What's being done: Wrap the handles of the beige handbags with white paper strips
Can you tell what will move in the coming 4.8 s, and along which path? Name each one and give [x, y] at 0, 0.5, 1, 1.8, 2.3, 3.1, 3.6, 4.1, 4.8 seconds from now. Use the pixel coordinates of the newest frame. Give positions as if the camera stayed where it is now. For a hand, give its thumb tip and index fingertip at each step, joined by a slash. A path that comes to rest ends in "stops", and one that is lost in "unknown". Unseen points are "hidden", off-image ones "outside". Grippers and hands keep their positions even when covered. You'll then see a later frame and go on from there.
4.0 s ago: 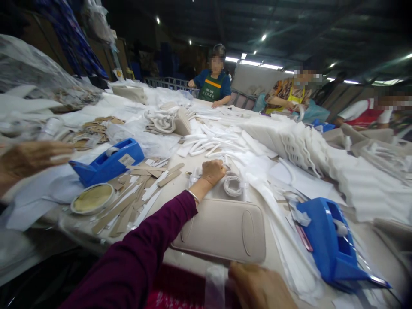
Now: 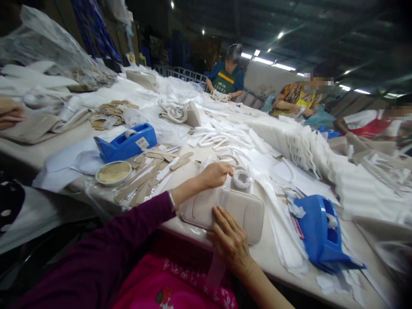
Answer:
long white paper strip: [224, 196] [221, 215] [211, 267] [226, 201] [224, 198] [213, 204] [213, 203] [215, 204] [221, 207]
left hand: [224, 176]/[234, 178] [219, 214]/[229, 207] [218, 223]/[227, 210] [215, 222]/[224, 211] [217, 214]/[225, 194] [220, 213]/[230, 198] [220, 214]/[232, 199] [220, 214]/[231, 199] [221, 219]/[227, 199]
right hand: [212, 233]/[212, 231] [239, 273]/[225, 258] outside/[197, 306] [229, 212]/[223, 217] [226, 183]/[224, 187] [343, 214]/[338, 210] [366, 244]/[365, 241] [367, 282]/[362, 285] [233, 182]/[229, 187]

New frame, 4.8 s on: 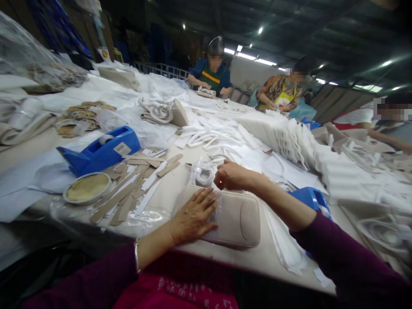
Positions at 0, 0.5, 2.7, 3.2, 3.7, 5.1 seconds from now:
beige handbag: [220, 215] [220, 215] [216, 213] [214, 223] [226, 218] hidden
long white paper strip: [216, 210] [215, 208] [216, 210] [212, 222] [223, 224] hidden
left hand: [216, 227]/[221, 204] [216, 226]/[220, 202] [192, 205]/[188, 185] [190, 199]/[185, 183] [237, 189]/[257, 186] unknown
right hand: [226, 184]/[222, 191] [217, 181]/[217, 183] [245, 206]/[235, 201] [250, 215]/[236, 203] [243, 225]/[257, 207] [254, 191]/[251, 191]

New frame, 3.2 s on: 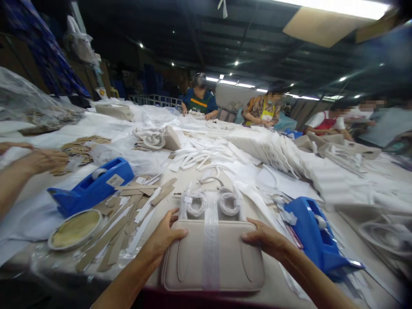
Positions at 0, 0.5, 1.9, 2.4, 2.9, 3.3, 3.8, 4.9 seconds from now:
beige handbag: [212, 252] [226, 244] hidden hidden [217, 238] [239, 239] [242, 236] [235, 240]
long white paper strip: [211, 251] [222, 253] hidden hidden [209, 243] [225, 239] [229, 235] [225, 242]
white foam sheet: hidden hidden hidden [234, 147] [264, 143] [286, 257] [261, 256] [254, 225]
left hand: [186, 228]/[181, 209] [232, 210]/[251, 205] unknown
right hand: [247, 237]/[233, 225] [244, 250]/[256, 226] [251, 209]/[247, 209] [238, 155]/[239, 149] [266, 157]/[263, 151] [266, 219]/[268, 219] [237, 208]/[237, 210] [252, 224]/[256, 229]

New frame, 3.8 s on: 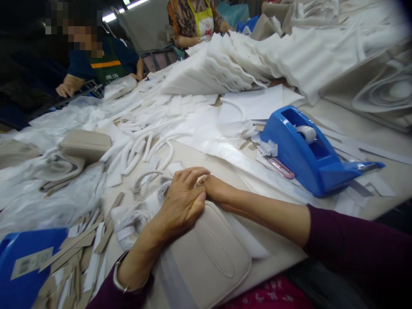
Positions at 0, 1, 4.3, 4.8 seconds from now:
beige handbag: [196, 256] [190, 267] hidden [184, 266]
long white paper strip: [173, 276] [170, 291] hidden hidden
white foam sheet: [245, 236] [218, 211] hidden hidden
left hand: [204, 194]/[208, 197] [212, 207]/[211, 207] [148, 102]/[149, 96] outside/[8, 248]
right hand: [198, 191]/[197, 194] [215, 211]/[222, 214] unknown

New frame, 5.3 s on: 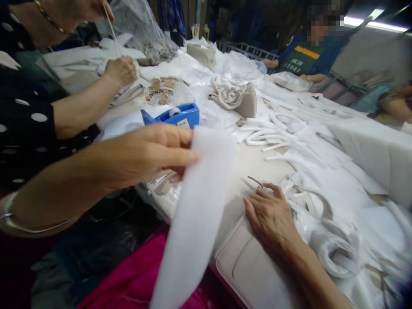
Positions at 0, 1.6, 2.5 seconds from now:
beige handbag: [270, 270] [256, 262] [261, 262]
white foam sheet: [196, 215] [225, 215] [235, 221]
left hand: [205, 171]/[214, 174] [211, 228]/[221, 239] [234, 231]/[236, 234]
right hand: [246, 199]/[250, 215] [242, 203]/[245, 213] [239, 206]/[243, 214]

